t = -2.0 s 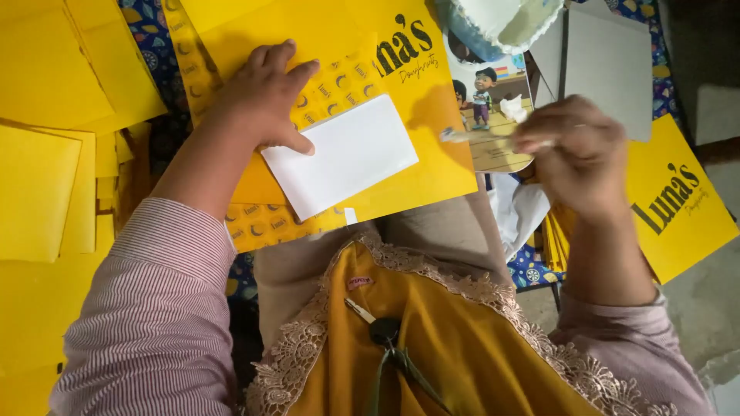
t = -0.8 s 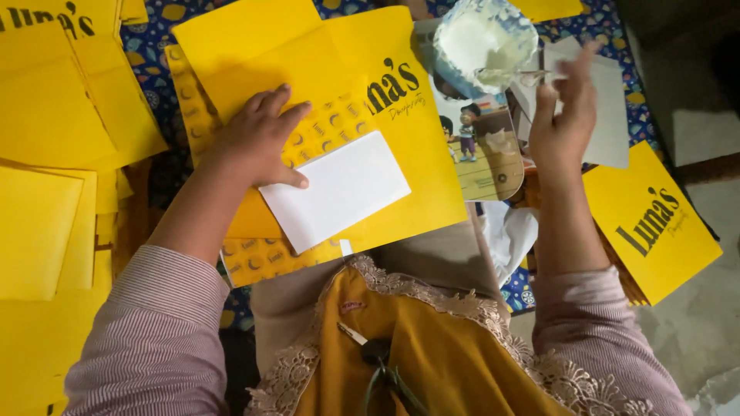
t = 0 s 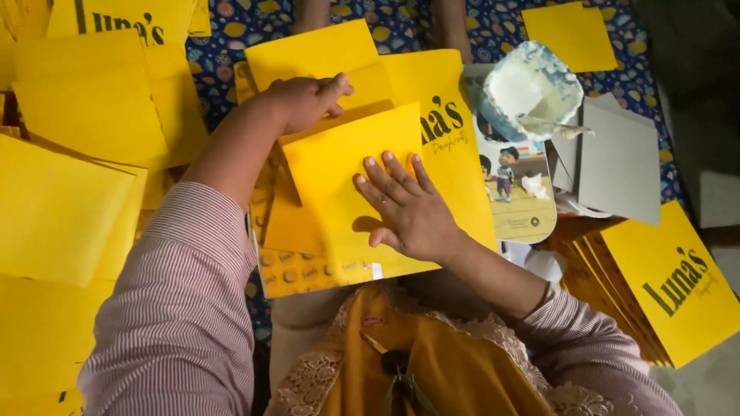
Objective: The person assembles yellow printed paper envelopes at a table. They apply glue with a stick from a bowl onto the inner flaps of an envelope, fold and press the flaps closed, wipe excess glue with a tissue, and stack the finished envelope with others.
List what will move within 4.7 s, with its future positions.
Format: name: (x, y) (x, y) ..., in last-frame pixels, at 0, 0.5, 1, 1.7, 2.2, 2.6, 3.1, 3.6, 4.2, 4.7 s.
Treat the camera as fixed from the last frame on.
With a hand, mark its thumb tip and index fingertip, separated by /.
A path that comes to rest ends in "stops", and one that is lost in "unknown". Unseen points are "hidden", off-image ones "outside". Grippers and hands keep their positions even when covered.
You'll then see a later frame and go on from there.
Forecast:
yellow printed paper envelope: (349, 150) (342, 129) (338, 125) (333, 124) (333, 125) (334, 125) (341, 119) (334, 120) stops
left hand: (345, 77)/(348, 94) (345, 85)/(347, 86) (338, 109)/(348, 80) (340, 178)/(298, 136) (344, 174)/(299, 136) (338, 172)/(295, 133) (344, 175)/(292, 132) (347, 181)/(291, 132) (348, 181)/(293, 132) (309, 160)/(249, 119)
right hand: (365, 241)/(361, 177) (362, 230)/(357, 169) (341, 180)/(342, 129) (363, 146)/(367, 105) (349, 152)/(377, 96) (342, 181)/(348, 127) (368, 153)/(382, 108) (366, 180)/(346, 170) (350, 151)/(358, 90) (352, 144)/(363, 93)

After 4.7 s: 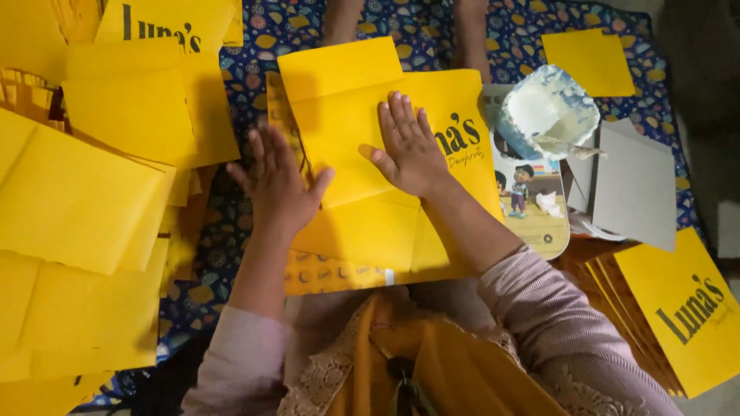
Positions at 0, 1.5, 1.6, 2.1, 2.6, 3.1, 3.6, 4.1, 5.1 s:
yellow printed paper envelope: (356, 133) (351, 126) (353, 126) (336, 144) (343, 159) (369, 174) (356, 187) (356, 196) (362, 169)
large white tissue: (555, 279) (555, 279) (555, 279) (555, 279) (555, 279) (555, 279) (555, 279) (571, 278) (391, 167)
left hand: (331, 167)/(275, 125) (319, 142)/(278, 114) (313, 146)/(285, 125) (307, 184)/(257, 152) (322, 199)/(301, 161) (336, 214)/(317, 174) (327, 217)/(316, 182) (313, 221)/(316, 188) (335, 228)/(319, 166)
right hand: (372, 154)/(384, 105) (433, 114)/(432, 85) (417, 123)/(418, 96) (333, 221)/(341, 151) (323, 261)/(327, 181) (563, 212)/(567, 196) (558, 282)/(556, 262) (566, 288)/(563, 281) (400, 211)/(396, 189)

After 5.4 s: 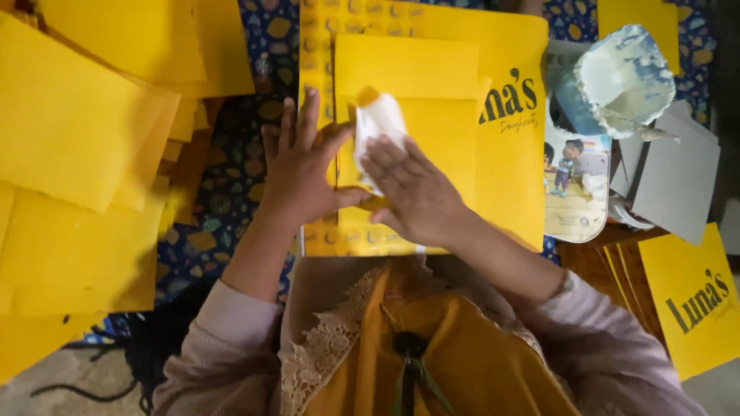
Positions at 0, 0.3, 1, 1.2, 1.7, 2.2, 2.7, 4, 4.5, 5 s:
yellow printed paper envelope: (407, 125) (408, 127) (409, 130) (403, 132) (411, 127) (421, 136) (336, 118) (80, 96) stops
yellow printed paper envelope: hidden hidden hidden hidden hidden hidden hidden (396, 136) (391, 106) (410, 67)
large white tissue: (379, 133) (373, 142) (398, 142) (443, 129) (408, 128) (526, 154) (551, 176) stops
left hand: (365, 196)/(355, 122) (362, 192)/(353, 121) (365, 190)/(350, 118) (364, 189)/(349, 120) (363, 190)/(348, 119) (370, 188)/(337, 111) (314, 175)/(279, 120) (361, 167)/(318, 119) (326, 152)/(291, 105) (312, 195)/(294, 155)
right hand: (369, 220)/(364, 158) (363, 234)/(360, 167) (374, 238)/(375, 168) (408, 216)/(412, 148) (383, 226)/(381, 153) (517, 160)/(534, 149) (455, 184)/(459, 136) (466, 183)/(479, 158) (428, 196)/(473, 123) (470, 171)/(533, 114)

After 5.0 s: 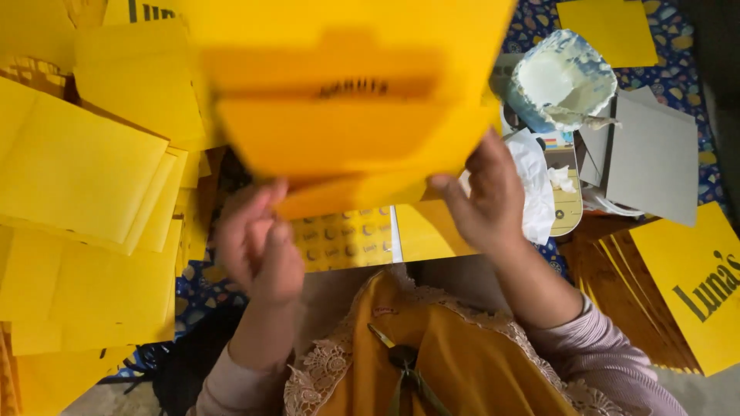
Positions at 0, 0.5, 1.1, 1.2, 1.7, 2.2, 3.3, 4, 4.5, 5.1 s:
yellow printed paper envelope: (353, 104) (374, 124) (385, 191) (376, 167) (378, 164) (384, 163) (389, 141) (388, 155) (375, 161) (375, 161)
grey cardboard sheet: (652, 158) (652, 158) (652, 158) (652, 158) (652, 158) (652, 158) (684, 162) (400, 159) (375, 153) (376, 160)
left hand: (286, 223)/(266, 191) (328, 177)/(318, 140) (363, 272)/(370, 245) (364, 264)/(369, 239) (376, 253)/(315, 200) (371, 256)/(313, 204) (469, 258)/(464, 175) (465, 283)/(476, 238) (346, 198)/(349, 167) (331, 201)/(339, 172)
right hand: (429, 184)/(469, 126) (423, 150)/(441, 113) (432, 153)/(421, 121) (407, 127)/(407, 92) (387, 208)/(398, 116) (529, 195)/(546, 162) (655, 214)/(659, 200) (464, 186)/(463, 191) (436, 179)/(421, 166) (434, 184)/(427, 161)

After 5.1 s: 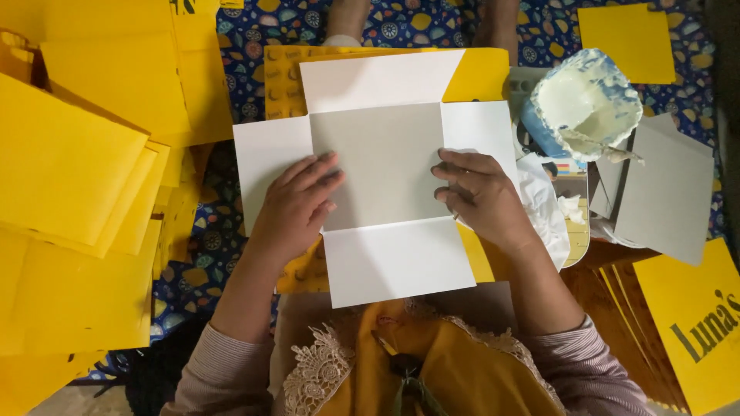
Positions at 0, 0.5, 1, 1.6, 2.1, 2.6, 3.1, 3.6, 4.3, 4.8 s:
glue applicator stick: (604, 147) (604, 147) (604, 147) (604, 147) (604, 147) (623, 135) (622, 135) (450, 133) (446, 155) (471, 193)
left hand: (332, 205)/(342, 176) (335, 207)/(342, 176) (354, 211)/(345, 171) (358, 209)/(347, 170) (358, 211)/(346, 174) (361, 212)/(348, 175) (359, 211)/(346, 174) (360, 215)/(347, 175) stops
right hand: (439, 195)/(433, 171) (438, 193)/(433, 171) (439, 192)/(434, 169) (445, 187)/(437, 169) (597, 169)/(680, 151) (662, 120)/(665, 127) (680, 122)/(682, 126) (470, 130)/(489, 150) (473, 127)/(468, 130) (521, 186)/(519, 188)

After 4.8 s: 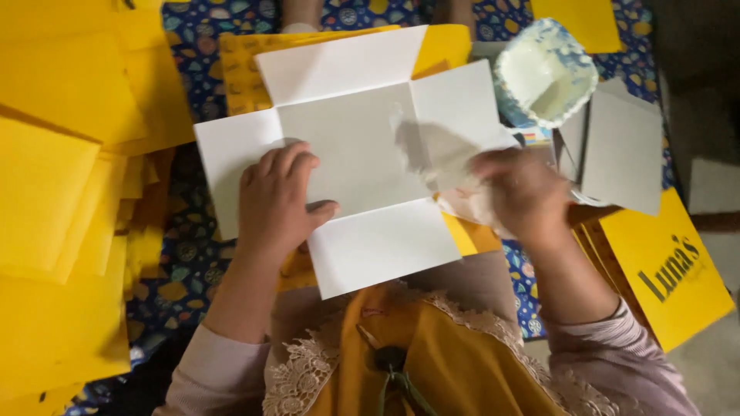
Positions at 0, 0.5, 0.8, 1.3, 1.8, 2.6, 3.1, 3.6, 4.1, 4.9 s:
glue applicator stick: (445, 173) (568, 90) (617, 78) (395, 152) (387, 155) (638, 83) (369, 130) (367, 189) (357, 162) (612, 66)
left hand: (331, 207)/(313, 166) (328, 210)/(313, 165) (329, 208)/(313, 165) (330, 209)/(317, 162) (328, 206)/(313, 161) (331, 208)/(311, 164) (330, 209)/(309, 159) (333, 207)/(303, 150) (333, 202)/(301, 149) (296, 189)/(297, 155)
right hand: (494, 162)/(492, 165) (607, 89)/(610, 84) (678, 80)/(672, 84) (416, 120)/(417, 127) (421, 151)/(417, 162) (656, 78)/(665, 76) (402, 103)/(406, 108) (390, 175)/(391, 181) (399, 160)/(399, 158) (670, 69)/(669, 78)

